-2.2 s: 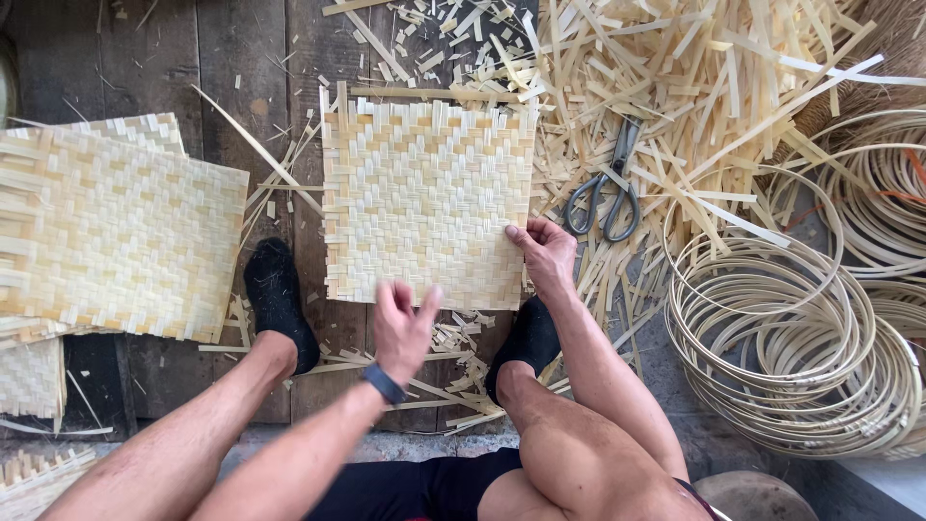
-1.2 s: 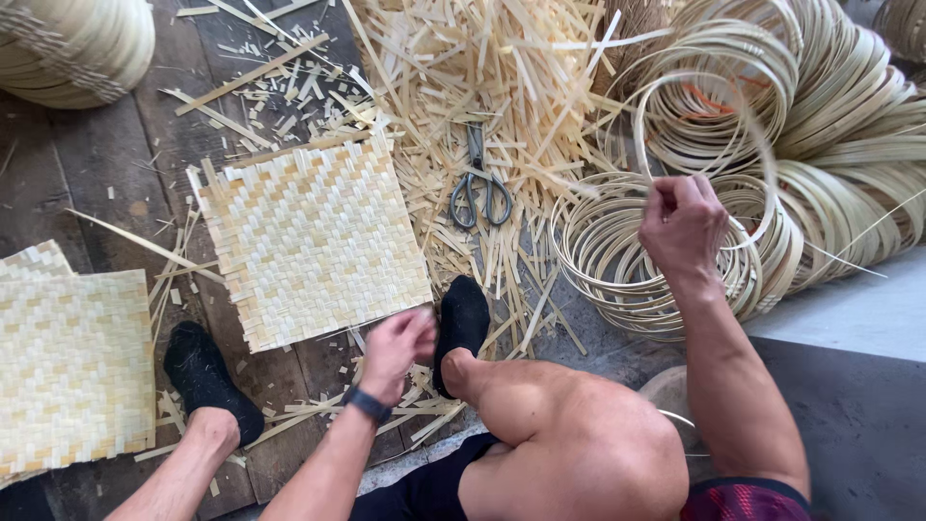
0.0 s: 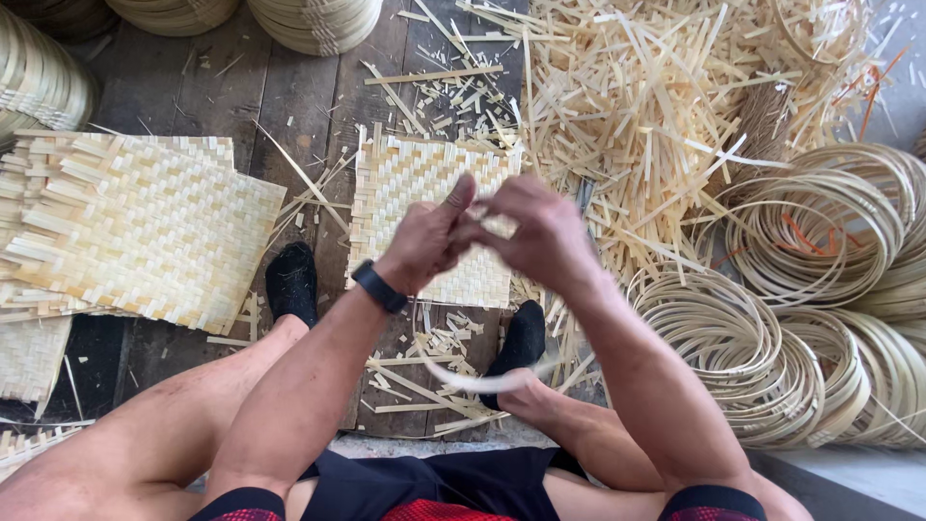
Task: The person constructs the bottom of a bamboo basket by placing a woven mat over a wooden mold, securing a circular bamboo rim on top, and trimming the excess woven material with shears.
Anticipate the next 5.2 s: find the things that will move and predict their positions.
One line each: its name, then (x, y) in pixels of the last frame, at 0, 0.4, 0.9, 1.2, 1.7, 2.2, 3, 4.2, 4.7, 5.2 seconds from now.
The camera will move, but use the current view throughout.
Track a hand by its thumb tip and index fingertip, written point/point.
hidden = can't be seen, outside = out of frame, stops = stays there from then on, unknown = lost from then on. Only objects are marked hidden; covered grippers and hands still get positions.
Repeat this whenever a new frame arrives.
thin bamboo hoop: (492, 297) (485, 239) (494, 230) (481, 205) (458, 154) (460, 242) (453, 212) (431, 213) stops
left hand: (442, 179)/(446, 230) (387, 158)/(398, 180) (394, 154)/(398, 184) (378, 134)/(382, 165) (336, 125)/(349, 152) (384, 147)/(387, 174) (344, 159)/(354, 192) (369, 211)/(361, 207) (369, 217)/(359, 210) (363, 218)/(358, 213)
right hand: (485, 220)/(488, 201) (595, 180)/(562, 194) (615, 183)/(568, 195) (605, 195)/(567, 218) (564, 217)/(541, 251) (571, 200)/(555, 236) (567, 202)/(543, 222) (503, 226)/(508, 221) stops

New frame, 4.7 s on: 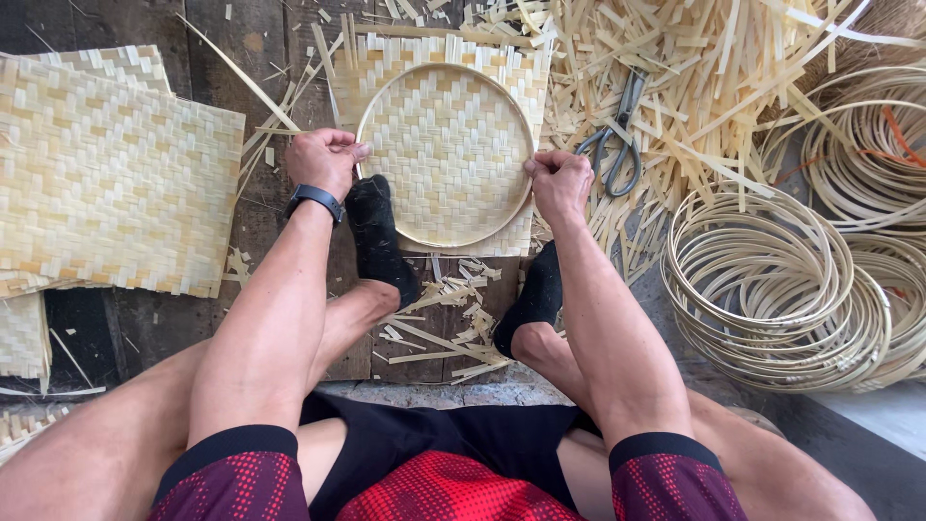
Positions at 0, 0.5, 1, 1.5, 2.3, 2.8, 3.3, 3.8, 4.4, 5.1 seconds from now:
square woven bamboo mat: (443, 148) (443, 148) (445, 143) (447, 155) (442, 156) (443, 160) (440, 163) (441, 168) (440, 173) (437, 178)
left hand: (366, 149)/(353, 140) (359, 150)/(351, 144) (432, 80)/(425, 53) (446, 72)/(447, 58) (444, 73)/(444, 64) (442, 67)/(440, 64) (440, 65)/(443, 62) (447, 65)/(449, 67) (460, 56)/(432, 86) (453, 64)/(431, 89)
right hand: (529, 163)/(539, 155) (527, 157)/(534, 152) (439, 247)/(422, 159) (419, 257)/(423, 169) (447, 240)/(448, 234) (426, 255)/(454, 258) (420, 250)/(424, 181) (434, 158)/(433, 131) (492, 85)/(507, 97) (504, 78)/(502, 106)

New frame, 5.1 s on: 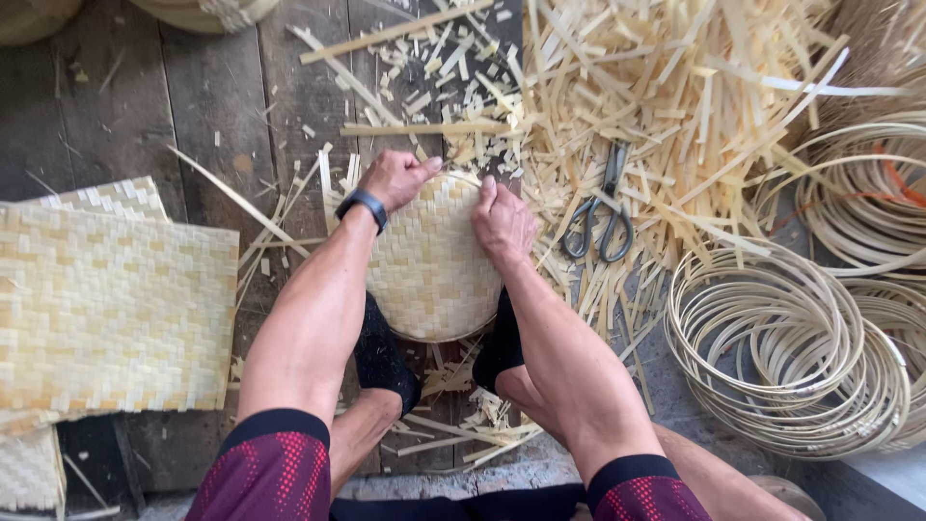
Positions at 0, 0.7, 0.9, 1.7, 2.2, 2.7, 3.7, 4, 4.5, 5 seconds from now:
square woven bamboo mat: (434, 253) (439, 253) (434, 247) (414, 284) (414, 274) (438, 276) stops
thin bamboo hoop: (434, 256) (440, 254) (434, 247) (415, 287) (413, 277) (438, 279) stops
dark metal shears: (603, 203) (603, 203) (603, 203) (593, 212) (596, 300) (535, 252) (525, 240) stops
round wooden mold: hidden hidden hidden (415, 284) (415, 270) (439, 276) stops
left hand: (438, 164)/(418, 187) (381, 173)/(381, 203) (391, 178)/(377, 196) (368, 344)/(377, 339) (454, 289)/(389, 228) (475, 307)/(439, 232) (485, 303)/(441, 233) (484, 311)/(454, 234) (461, 325)/(469, 245) (488, 275)/(410, 233)
right hand: (488, 177)/(490, 197) (403, 168)/(421, 171) (477, 181)/(491, 151) (571, 246)/(605, 229) (570, 312)/(582, 329) (537, 273)/(564, 244) (536, 249)/(557, 231) (533, 248)/(560, 227) (535, 242)/(554, 223) (534, 243)/(550, 219)

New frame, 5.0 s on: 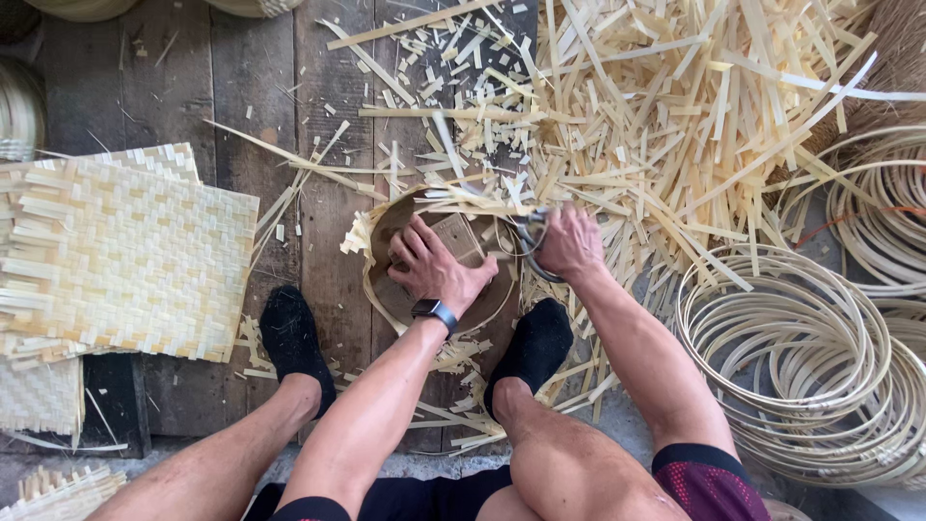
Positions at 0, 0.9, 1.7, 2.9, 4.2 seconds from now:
dark metal shears: (527, 227) (544, 238) (539, 236) (525, 229) (510, 216)
left hand: (490, 261)/(414, 213) (462, 323)/(479, 242) (478, 302)/(460, 230) (480, 298)/(469, 224) (448, 325)/(490, 264)
right hand: (543, 234)/(562, 211) (548, 243)/(571, 234) (555, 240)/(571, 230) (540, 243)/(556, 224) (515, 237)/(544, 199)

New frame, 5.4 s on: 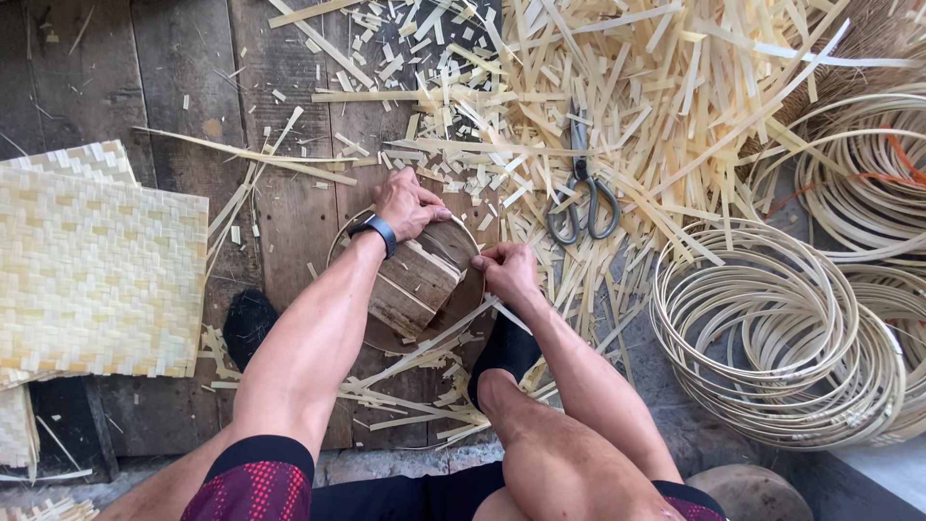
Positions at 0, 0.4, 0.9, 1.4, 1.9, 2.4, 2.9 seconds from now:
square woven bamboo mat: hidden hidden hidden hidden hidden (443, 206) (309, 211)
thin bamboo hoop: (408, 279) (406, 277) (411, 273) (406, 262) (394, 247) (447, 210) (309, 211)
round wooden mold: (411, 279) (407, 278) (409, 269) (406, 262) (397, 245) (464, 220) (476, 263)
left hand: (450, 218)/(439, 207) (345, 243)/(337, 238) (337, 252)/(338, 257) (364, 311)/(371, 311) (363, 306)/(361, 310) (415, 256)/(406, 209) (182, 173)/(218, 210)
right hand: (475, 259)/(479, 261) (479, 276)/(485, 278) (488, 280)/(486, 275) (477, 285)/(472, 284) (459, 286)/(482, 264) (440, 268)/(490, 202) (519, 286)/(490, 262)

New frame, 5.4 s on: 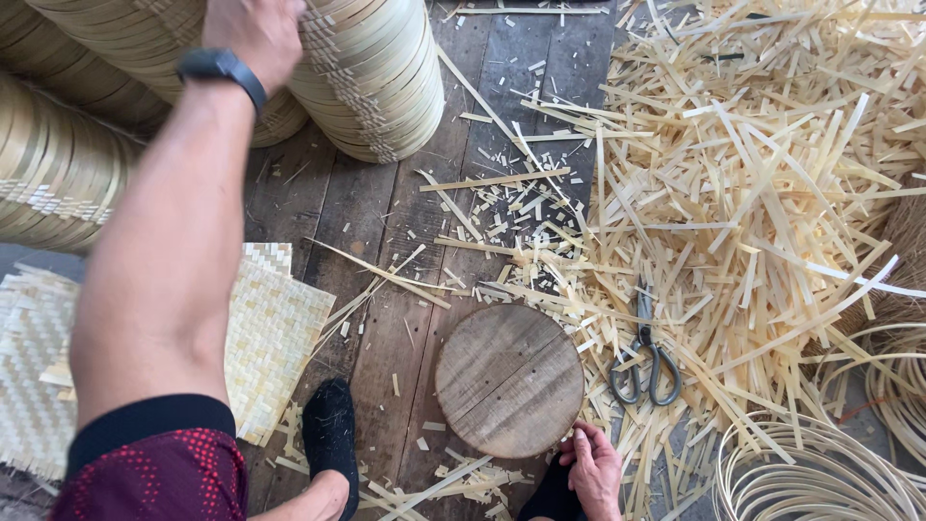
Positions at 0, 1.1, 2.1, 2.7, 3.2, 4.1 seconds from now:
square woven bamboo mat: (231, 340) (181, 359) (494, 355) (497, 346) (504, 357) (504, 357)
thin bamboo hoop: hidden hidden outside outside outside (580, 505)
left hand: (291, 15)/(291, 8) (290, 384)/(277, 375) (428, 355)/(412, 342) (428, 354)/(412, 330) (417, 325)/(386, 301) (472, 359)/(469, 389)
right hand: (578, 431)/(572, 422) (523, 448)/(511, 446) (563, 399)/(568, 397) (729, 508)/(758, 498) outside (721, 386)/(740, 439)

